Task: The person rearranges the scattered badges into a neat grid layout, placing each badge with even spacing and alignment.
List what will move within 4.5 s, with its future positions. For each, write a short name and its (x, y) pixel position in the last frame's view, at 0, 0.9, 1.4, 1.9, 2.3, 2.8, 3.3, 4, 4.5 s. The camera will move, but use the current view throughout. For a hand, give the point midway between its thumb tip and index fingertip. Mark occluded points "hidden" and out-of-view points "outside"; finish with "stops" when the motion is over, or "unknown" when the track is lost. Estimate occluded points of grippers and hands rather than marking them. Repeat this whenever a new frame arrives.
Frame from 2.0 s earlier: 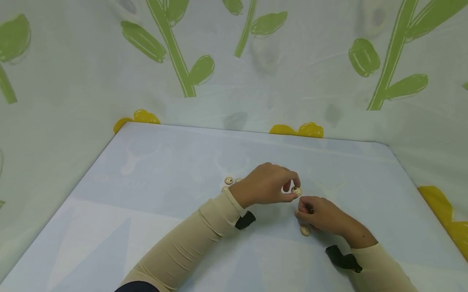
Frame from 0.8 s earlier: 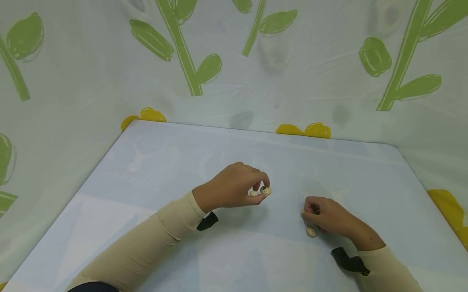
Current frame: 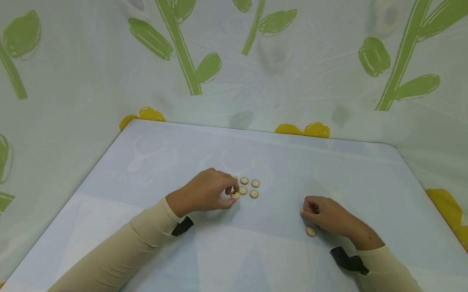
round wooden badge: (235, 195) (228, 200) stops
left hand: (234, 198) (226, 203) (226, 204) (226, 203) (226, 203) (227, 203) (226, 203) (249, 204) (285, 224)

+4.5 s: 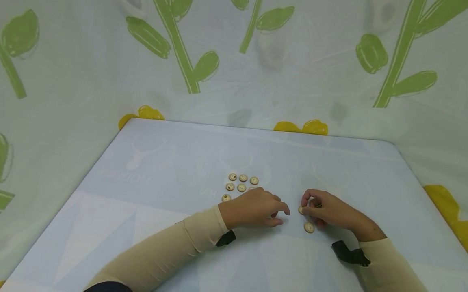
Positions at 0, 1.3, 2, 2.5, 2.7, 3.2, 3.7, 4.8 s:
round wooden badge: (309, 228) (307, 229) (299, 239) (292, 236) (286, 229) (266, 212) (249, 203) (240, 199)
left hand: (283, 221) (301, 234) (298, 240) (292, 238) (285, 230) (265, 214) (247, 203) (239, 201)

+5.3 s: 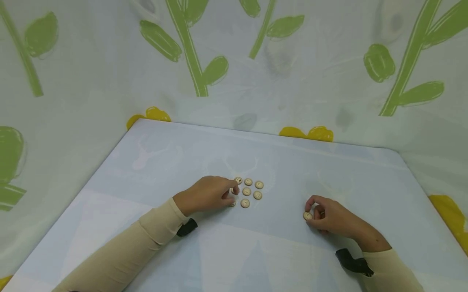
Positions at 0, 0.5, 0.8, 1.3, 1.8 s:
round wooden badge: (307, 216) (307, 217) (299, 218) (268, 214) hidden
right hand: (306, 218) (305, 220) (297, 220) (266, 217) unknown

